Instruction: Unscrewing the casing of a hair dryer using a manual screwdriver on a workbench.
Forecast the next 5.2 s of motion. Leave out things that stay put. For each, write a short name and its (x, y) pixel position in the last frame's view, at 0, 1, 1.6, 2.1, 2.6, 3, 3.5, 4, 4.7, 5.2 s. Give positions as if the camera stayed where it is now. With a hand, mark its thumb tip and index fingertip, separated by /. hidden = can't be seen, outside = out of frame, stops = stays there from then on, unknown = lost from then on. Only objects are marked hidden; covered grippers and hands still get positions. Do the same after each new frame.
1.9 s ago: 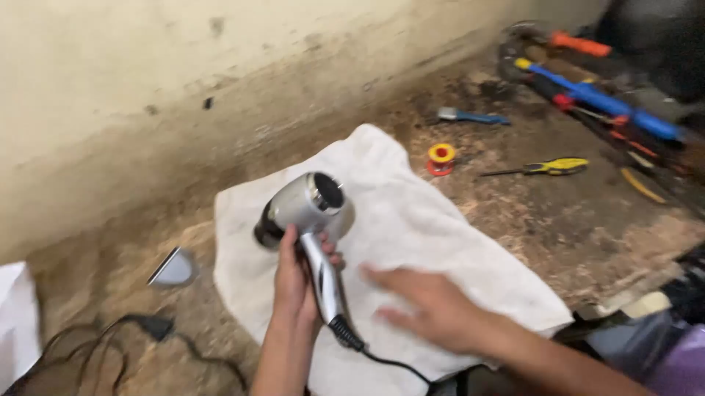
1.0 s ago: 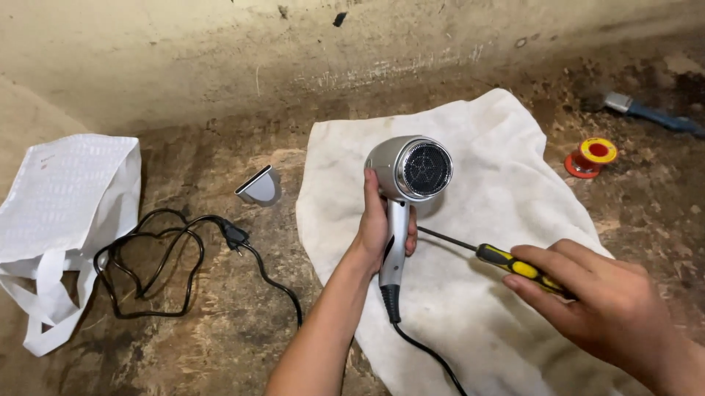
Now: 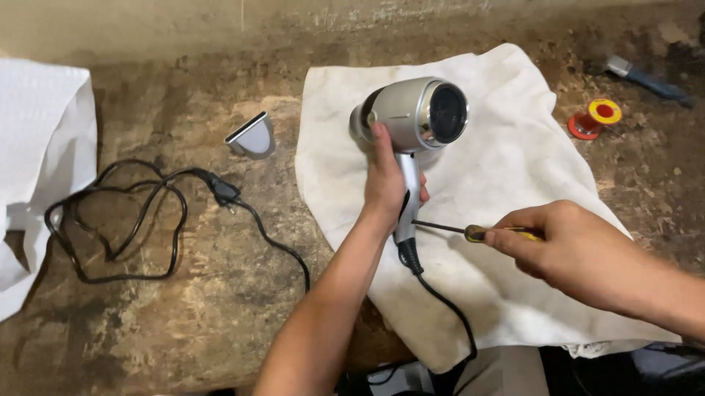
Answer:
silver and black hair dryer: (408, 130) (403, 129) (407, 129) (402, 131) (409, 131) (406, 133) (404, 131) (401, 145) (408, 169) (400, 194)
yellow and black screwdriver: (480, 234) (475, 248) (469, 240) (475, 265) (496, 253) (467, 247) (449, 254) (548, 248) (562, 272) (554, 260)
left hand: (375, 125)/(415, 143) (376, 128)/(418, 155) (377, 126)/(422, 167) (363, 126)/(420, 174) (368, 123)/(425, 174) (375, 131)/(426, 158) (370, 124)/(420, 177) (366, 145)/(415, 179) (377, 151)/(419, 194) (378, 155)/(409, 180)
right hand: (490, 235)/(486, 258) (505, 252)/(477, 224) (481, 245)/(482, 217) (473, 253)/(473, 283) (497, 218)/(482, 236) (498, 247)/(466, 226) (480, 249)/(477, 238) (466, 221)/(473, 229) (464, 230)/(460, 223) (437, 223)/(438, 221)

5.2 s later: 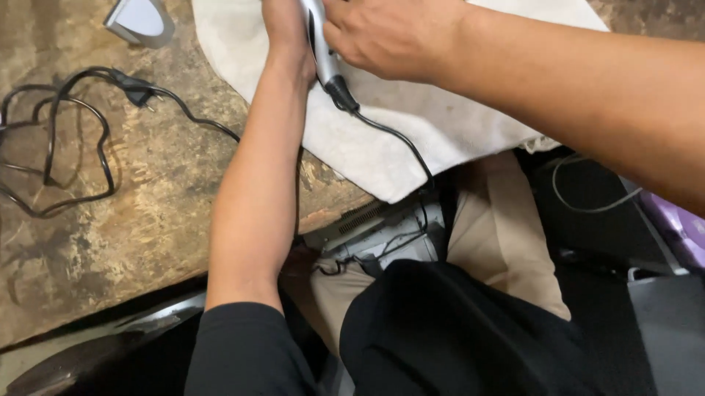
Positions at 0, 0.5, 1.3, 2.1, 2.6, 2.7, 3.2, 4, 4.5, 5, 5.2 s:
silver and black hair dryer: (316, 20) outside outside outside outside outside outside outside outside outside outside
yellow and black screwdriver: outside outside outside (421, 32) (404, 24) (402, 21) (372, 11) outside outside (373, 7) (350, 10)
right hand: (354, 30)/(358, 31) (365, 34)/(374, 45) (362, 40)/(368, 18) (432, 55)/(433, 19) (415, 41)/(414, 11) (412, 35)/(412, 11) (394, 29)/(382, 4) outside (390, 17)/outside (363, 2)/(420, 16) (377, 10)/(380, 5)

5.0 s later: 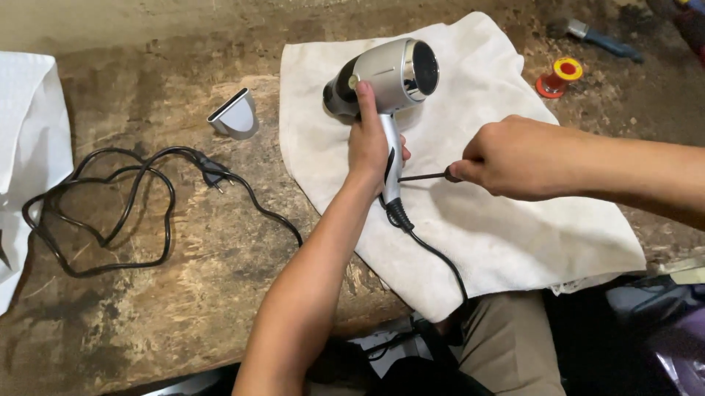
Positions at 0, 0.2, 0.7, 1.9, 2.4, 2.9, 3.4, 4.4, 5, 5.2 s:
yellow and black screwdriver: (454, 174) (438, 175) (432, 176) (509, 145) (500, 155) (504, 160) (501, 153) (422, 171) stops
left hand: (359, 82)/(402, 124) (360, 83)/(405, 134) (356, 84)/(401, 126) (364, 82)/(408, 139) (366, 85)/(396, 130) (366, 85)/(408, 144) (364, 80)/(409, 142) (367, 77)/(400, 133) (360, 81)/(401, 144) (358, 79)/(400, 144)
right hand: (448, 170)/(491, 189) (463, 182)/(464, 177) (462, 176)/(465, 174) (435, 176)/(434, 167) (419, 181)/(415, 172) (427, 181)/(435, 182) (428, 181)/(430, 176) (396, 179)/(417, 177) (406, 178)/(414, 177) (409, 182)/(415, 177)

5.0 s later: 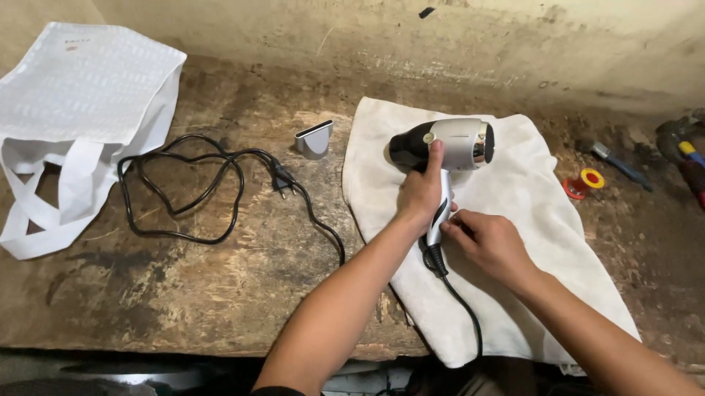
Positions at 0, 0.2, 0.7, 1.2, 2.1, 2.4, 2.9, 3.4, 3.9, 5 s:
silver and black hair dryer: (446, 151) (447, 149) (445, 147) (459, 133) (452, 148) (452, 148) (456, 151) (452, 150) (450, 149) (458, 152)
yellow and black screwdriver: (466, 227) (463, 229) (473, 224) (341, 84) (513, 239) (533, 228) (528, 202) (509, 179) (495, 176) (483, 174)
left hand: (446, 140)/(456, 198) (445, 138)/(455, 197) (444, 138)/(455, 196) (385, 99)/(406, 135) (419, 138)/(463, 182) (421, 135)/(462, 180) (424, 139)/(469, 183) (425, 138)/(462, 182) (428, 133)/(456, 194) (437, 140)/(461, 193)
right hand: (449, 228)/(454, 229) (450, 232)/(454, 229) (458, 229)/(461, 218) (281, 96)/(287, 92) (491, 240)/(489, 244) (544, 253)/(555, 234) (535, 225)/(537, 203) (512, 173)/(512, 191) (522, 182)/(525, 185) (506, 182)/(505, 179)

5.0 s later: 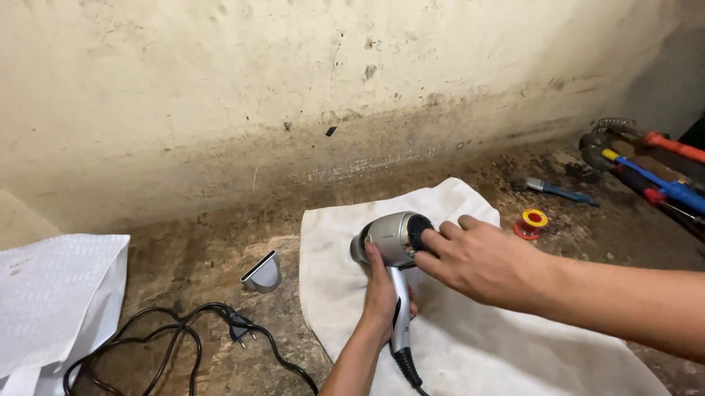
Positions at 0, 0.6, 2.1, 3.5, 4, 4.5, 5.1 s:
silver and black hair dryer: (391, 247) (394, 247) (402, 244) (395, 241) (396, 240) (400, 242) (377, 227)
yellow and black screwdriver: (416, 265) (486, 248) (500, 254) (488, 243) (490, 245) (501, 244) (463, 222)
left hand: (366, 244)/(410, 284) (372, 245)/(415, 293) (402, 255)/(400, 268) (397, 255)/(394, 265) (399, 254)/(395, 265) (402, 256)/(396, 264) (359, 241)/(391, 262)
right hand: (439, 267)/(438, 264) (437, 264)/(433, 262) (440, 266)/(438, 259) (434, 261)/(438, 255) (434, 259)/(438, 256) (444, 260)/(451, 257) (449, 226)/(456, 219)

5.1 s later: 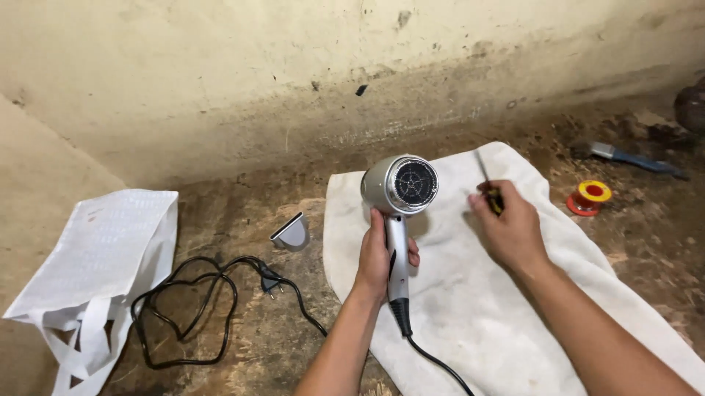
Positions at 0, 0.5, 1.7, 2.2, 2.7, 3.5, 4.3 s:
silver and black hair dryer: (393, 196) (395, 191) (392, 191) (372, 181) (392, 190) (397, 188) (402, 193)
yellow and black screwdriver: (491, 192) (475, 214) (443, 229) (461, 224) (511, 194) (488, 221) (477, 225)
left hand: (373, 210)/(407, 233) (389, 211)/(410, 223) (416, 219)/(414, 221) (384, 216)/(378, 208) (398, 229)/(380, 212) (386, 220)/(399, 218) (390, 223)/(402, 224)
right hand: (474, 197)/(484, 189) (474, 222)/(478, 208) (429, 251)/(431, 251) (477, 238)/(479, 222) (511, 190)/(526, 180) (505, 236)/(522, 217) (499, 250)/(499, 218)

